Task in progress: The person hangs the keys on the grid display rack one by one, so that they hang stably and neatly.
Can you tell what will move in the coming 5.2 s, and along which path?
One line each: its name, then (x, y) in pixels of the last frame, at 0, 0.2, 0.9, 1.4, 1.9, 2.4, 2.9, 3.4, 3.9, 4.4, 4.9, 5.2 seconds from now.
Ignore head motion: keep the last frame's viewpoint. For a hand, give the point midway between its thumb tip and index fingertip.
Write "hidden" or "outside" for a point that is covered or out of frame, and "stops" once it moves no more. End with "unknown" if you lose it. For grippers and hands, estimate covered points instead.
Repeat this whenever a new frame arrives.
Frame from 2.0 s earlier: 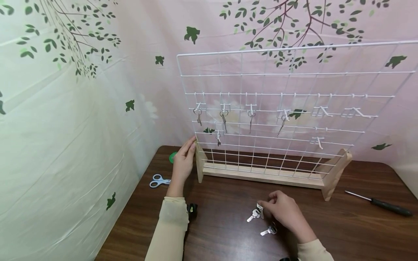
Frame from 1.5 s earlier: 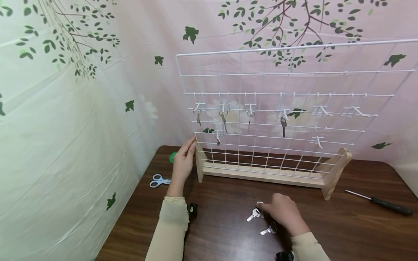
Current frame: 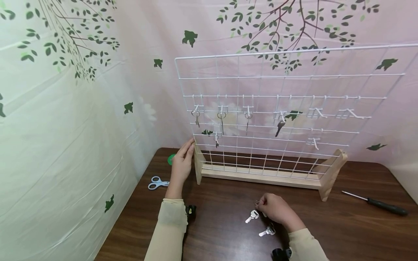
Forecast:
silver key on a ring: (258, 205) (258, 205) (261, 199) (259, 195) (268, 178) (295, 156) (314, 139) (316, 135) (313, 132) (316, 127) stops
right hand: (264, 209) (263, 207) (261, 198) (259, 191) (267, 174) (295, 147) (321, 128) (325, 123) (320, 123) (325, 125) (313, 155) (280, 176)

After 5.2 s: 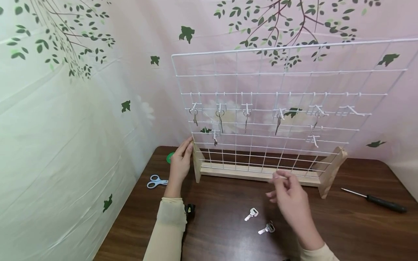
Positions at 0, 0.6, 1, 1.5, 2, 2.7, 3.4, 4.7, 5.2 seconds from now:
silver key on a ring: (251, 214) (251, 214) (249, 210) (249, 209) (252, 213) (250, 208) (250, 206) (277, 186) (300, 171)
right hand: (279, 174) (258, 217) (258, 214) (256, 214) (258, 217) (255, 212) (251, 206) (285, 178) (311, 163)

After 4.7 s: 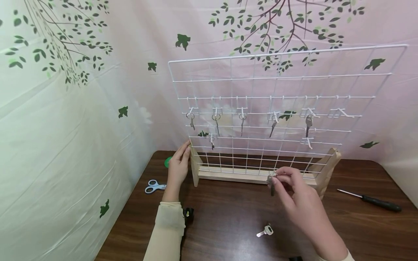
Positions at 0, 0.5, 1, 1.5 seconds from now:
silver key on a ring: (272, 185) (293, 170) (307, 159) (304, 159)
right hand: (280, 179) (305, 163) (321, 150) (316, 149)

